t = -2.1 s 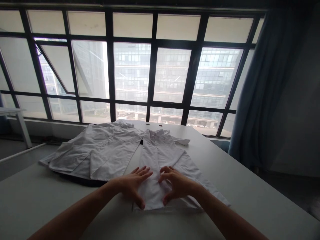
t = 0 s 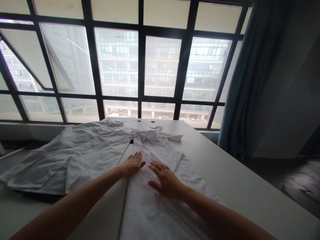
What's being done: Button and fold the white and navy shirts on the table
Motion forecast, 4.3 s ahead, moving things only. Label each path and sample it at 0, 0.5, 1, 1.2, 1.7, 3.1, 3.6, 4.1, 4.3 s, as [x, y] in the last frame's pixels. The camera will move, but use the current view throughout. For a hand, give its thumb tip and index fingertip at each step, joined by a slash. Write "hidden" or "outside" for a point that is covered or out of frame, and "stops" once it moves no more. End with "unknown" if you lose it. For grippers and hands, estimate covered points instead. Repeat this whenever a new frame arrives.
white button-up shirt: [153, 173] [157, 173] [159, 176] [155, 178] [150, 181] [153, 173] [153, 166] [151, 169] [150, 175]
left hand: [145, 163]/[143, 155] [148, 184]/[146, 169] [147, 184]/[146, 170] [147, 184]/[145, 170] [147, 184]/[146, 169] [166, 154]/[165, 149] [163, 141]/[161, 138] [167, 150]/[168, 145] [159, 163]/[161, 155]
right hand: [148, 182]/[148, 165] [187, 165]/[192, 162] [190, 170]/[187, 168] [172, 168]/[169, 161] [158, 189]/[154, 178] [155, 212]/[153, 174] [156, 193]/[152, 174] [156, 208]/[153, 172] [153, 211]/[152, 174]

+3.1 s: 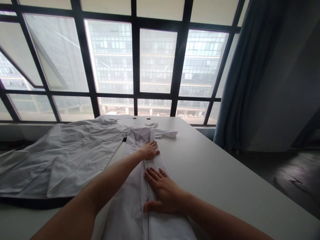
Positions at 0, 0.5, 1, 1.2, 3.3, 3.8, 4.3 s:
white button-up shirt: [145, 172] [146, 164] [143, 168] [141, 174] [144, 192] [146, 202] [148, 196]
left hand: [159, 152]/[159, 146] [157, 139]/[156, 136] [160, 147]/[162, 143] [152, 161]/[154, 153] [132, 157]/[128, 164] [131, 167]/[130, 168] [134, 155]/[132, 156]
right hand: [142, 214]/[143, 173] [146, 192]/[143, 173] [143, 210]/[143, 171] [141, 213]/[143, 173] [158, 163]/[163, 169] [167, 178]/[170, 179] [165, 165]/[169, 168]

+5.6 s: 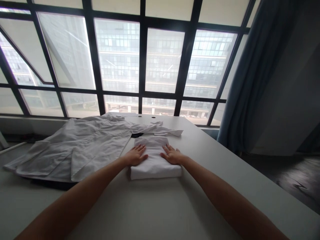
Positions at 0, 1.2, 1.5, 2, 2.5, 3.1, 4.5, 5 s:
white button-up shirt: [154, 159] [152, 156] [152, 157] [158, 164] [159, 165] [172, 185] [170, 158] [202, 155]
left hand: [148, 156]/[146, 148] [145, 166]/[146, 157] [136, 160]/[136, 151] [161, 182]/[160, 168] [161, 190]/[161, 172] [152, 178]/[153, 164] [145, 170]/[143, 172] [140, 168]/[141, 169]
right hand: [160, 153]/[163, 146] [161, 162]/[162, 154] [157, 172]/[161, 163] [164, 159]/[164, 152] [178, 152]/[178, 147] [168, 155]/[169, 151] [148, 172]/[151, 160] unknown

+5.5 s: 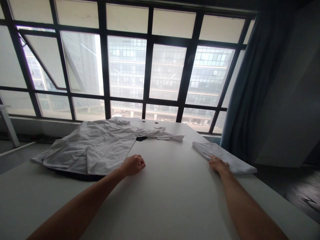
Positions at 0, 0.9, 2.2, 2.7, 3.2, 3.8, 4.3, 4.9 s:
white button-up shirt: [91, 147] [108, 164] [132, 159] [136, 154] [146, 158] [145, 168] [149, 166] [150, 162]
left hand: [144, 164]/[144, 166] [152, 167]/[149, 171] [117, 141]/[112, 140] [124, 136]/[124, 134] [132, 133]/[132, 130] [134, 156]/[135, 150] [141, 147]/[137, 150] [139, 137]/[142, 136]
right hand: [211, 160]/[208, 156] [192, 158]/[191, 153] [198, 148]/[196, 144] [183, 134]/[183, 136] [183, 137]/[187, 134] [162, 155]/[165, 145] [157, 143]/[159, 141] [149, 138]/[151, 140]

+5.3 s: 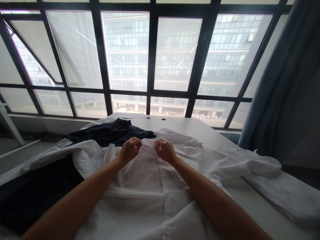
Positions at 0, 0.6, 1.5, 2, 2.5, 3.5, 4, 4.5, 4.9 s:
left hand: [140, 143]/[142, 145] [141, 145]/[140, 145] [146, 145]/[147, 145] [141, 142]/[140, 140] [137, 140]/[136, 137] [131, 138]/[130, 137] [160, 151]/[159, 153] [159, 157]/[158, 159] [160, 161]/[160, 160]
right hand: [155, 143]/[155, 147] [147, 157]/[145, 154] [164, 138]/[163, 138] [166, 141]/[171, 143] [175, 150]/[173, 147] [176, 143]/[173, 134] [162, 143]/[159, 136] [164, 144]/[161, 139] [165, 149]/[161, 150]

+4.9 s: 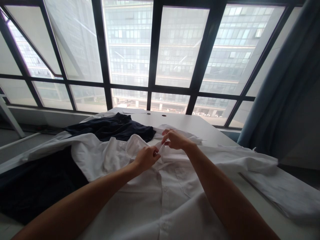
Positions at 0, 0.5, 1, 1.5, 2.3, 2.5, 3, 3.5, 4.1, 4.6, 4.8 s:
left hand: [159, 155]/[159, 154] [136, 158]/[143, 150] [148, 140]/[145, 143] [151, 145]/[149, 150] [152, 148]/[150, 152] [151, 148]/[150, 151] [151, 148]/[150, 151] [151, 146]/[150, 150] [151, 147]/[151, 146] [151, 147]/[153, 148] [153, 149]/[153, 150]
right hand: [164, 144]/[161, 145] [171, 141]/[163, 134] [161, 141]/[160, 143] [153, 145]/[152, 145] [153, 147]/[151, 147] [154, 145]/[151, 146] [154, 146]/[151, 146] [153, 146]/[150, 145] [156, 147]/[153, 149] [153, 147]/[153, 149] [153, 150]/[153, 151]

